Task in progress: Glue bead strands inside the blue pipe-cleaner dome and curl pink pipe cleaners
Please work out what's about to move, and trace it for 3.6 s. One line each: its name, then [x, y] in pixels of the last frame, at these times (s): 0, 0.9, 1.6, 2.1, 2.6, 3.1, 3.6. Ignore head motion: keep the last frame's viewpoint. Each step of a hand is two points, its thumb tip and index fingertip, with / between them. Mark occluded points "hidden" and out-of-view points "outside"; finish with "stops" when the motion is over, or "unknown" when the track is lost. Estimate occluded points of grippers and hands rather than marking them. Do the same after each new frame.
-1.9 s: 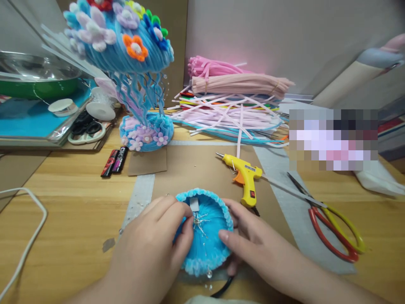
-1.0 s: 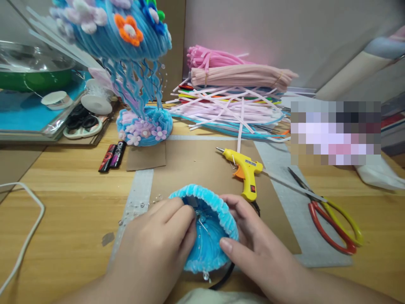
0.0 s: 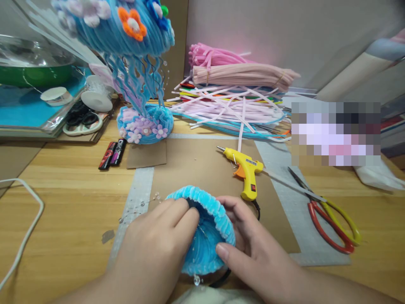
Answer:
blue pipe-cleaner dome: [201, 230] [202, 228] [199, 228] [199, 228] [201, 224] [198, 258] [213, 258]
left hand: [191, 222]/[189, 237] [191, 221]/[195, 216] [183, 221]/[193, 218] [184, 222]/[193, 220] [185, 217]/[200, 200] [179, 202]/[198, 200] [184, 199]/[190, 189]
right hand: [215, 242]/[213, 209] [216, 236]/[213, 206] [212, 236]/[210, 204] [211, 235]/[211, 204] [217, 217]/[217, 196] [218, 221]/[204, 210] [232, 214]/[210, 202]

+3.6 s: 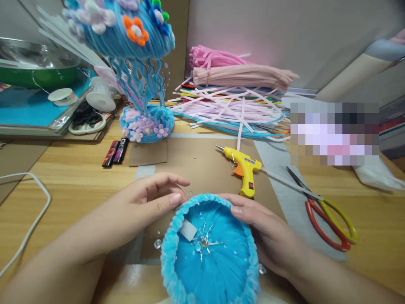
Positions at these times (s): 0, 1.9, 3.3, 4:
blue pipe-cleaner dome: [209, 249] [204, 200] stops
yellow hot glue gun: [244, 165] [244, 165] [257, 153] [309, 149]
clear bead strand: hidden [121, 248] hidden [161, 193]
left hand: [183, 194]/[188, 186] [115, 232]/[112, 241] unknown
right hand: [227, 208]/[208, 198] [244, 189]/[238, 171] [252, 165]/[247, 170] [290, 170]/[275, 162]

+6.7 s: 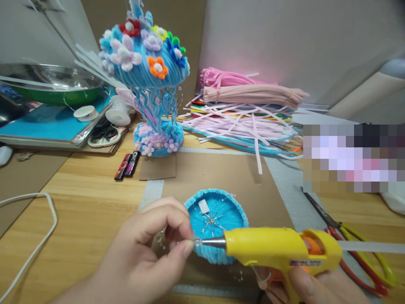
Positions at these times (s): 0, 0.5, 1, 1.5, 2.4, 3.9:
yellow hot glue gun: hidden hidden hidden [278, 187] [255, 195] [254, 193]
clear bead strand: [187, 244] [188, 244] [189, 245] [187, 244] [181, 228] [202, 240]
left hand: [187, 238]/[186, 253] [189, 233]/[190, 249] [189, 233]/[191, 251] [181, 234]/[184, 251] [174, 221]/[175, 234] [197, 234]/[196, 236]

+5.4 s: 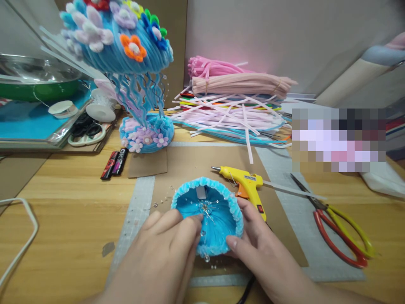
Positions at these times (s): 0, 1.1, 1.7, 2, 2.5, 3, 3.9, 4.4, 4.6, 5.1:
blue pipe-cleaner dome: [208, 216] [209, 216] [207, 224] [205, 228] [205, 231] stops
clear bead strand: [204, 236] [203, 236] [202, 247] [200, 250] [200, 255] [199, 255] stops
left hand: [189, 238]/[200, 236] [189, 234]/[200, 235] [192, 226]/[189, 235] [192, 227]/[189, 235] [190, 228]/[188, 241] [191, 228]/[189, 240] [194, 227]/[194, 235] stops
right hand: [223, 230]/[223, 203] [225, 228]/[225, 203] [221, 237]/[221, 208] [219, 243]/[219, 210] [217, 253]/[220, 211] [215, 255]/[220, 211] [216, 259]/[218, 211] [214, 249]/[206, 212] stops

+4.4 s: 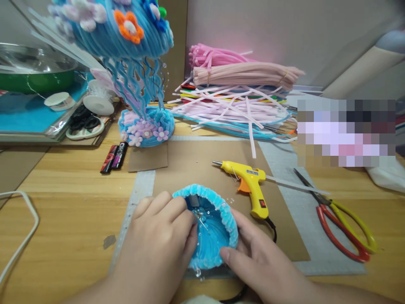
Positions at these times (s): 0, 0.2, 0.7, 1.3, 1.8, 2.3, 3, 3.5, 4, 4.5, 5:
blue pipe-cleaner dome: [204, 226] [204, 226] [205, 227] [205, 227] [205, 226] [205, 225] [222, 200] [230, 230] [236, 264] [223, 252] [225, 263]
left hand: [193, 220]/[193, 230] [194, 220]/[193, 230] [194, 220]/[193, 230] [193, 220]/[193, 230] [194, 220]/[192, 230] [193, 222]/[193, 227] [168, 200]/[168, 205] [160, 203]/[171, 182] [198, 215]/[221, 206] [199, 223]/[220, 200] [217, 242]/[223, 209]
right hand: [216, 243]/[207, 206] [215, 244]/[207, 207] [215, 244]/[206, 205] [216, 245]/[207, 206] [215, 246]/[207, 206] [216, 243]/[209, 204] [252, 204]/[234, 188] [259, 196]/[238, 207] [248, 203]/[226, 206] [259, 200]/[248, 189] [230, 248]/[228, 254]

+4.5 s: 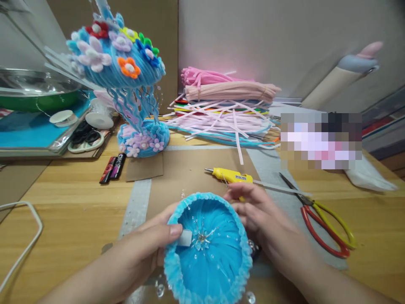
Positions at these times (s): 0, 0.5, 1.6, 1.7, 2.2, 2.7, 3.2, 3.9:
blue pipe-cleaner dome: [208, 248] [212, 260] [213, 269] [213, 269] [211, 266] [213, 266] [214, 272] [204, 230]
left hand: [187, 223]/[207, 204] [203, 240]/[211, 213] [205, 238]/[215, 218] [206, 239]/[216, 219] [203, 239]/[210, 215] [199, 234]/[212, 217] [210, 243]/[219, 226] [191, 219]/[193, 197]
right hand: [240, 202]/[231, 193] [217, 248]/[216, 253] [215, 258]/[218, 267] [213, 260]/[219, 271] [212, 255]/[214, 267] [220, 255]/[216, 262] [208, 252]/[208, 261] [244, 210]/[232, 202]

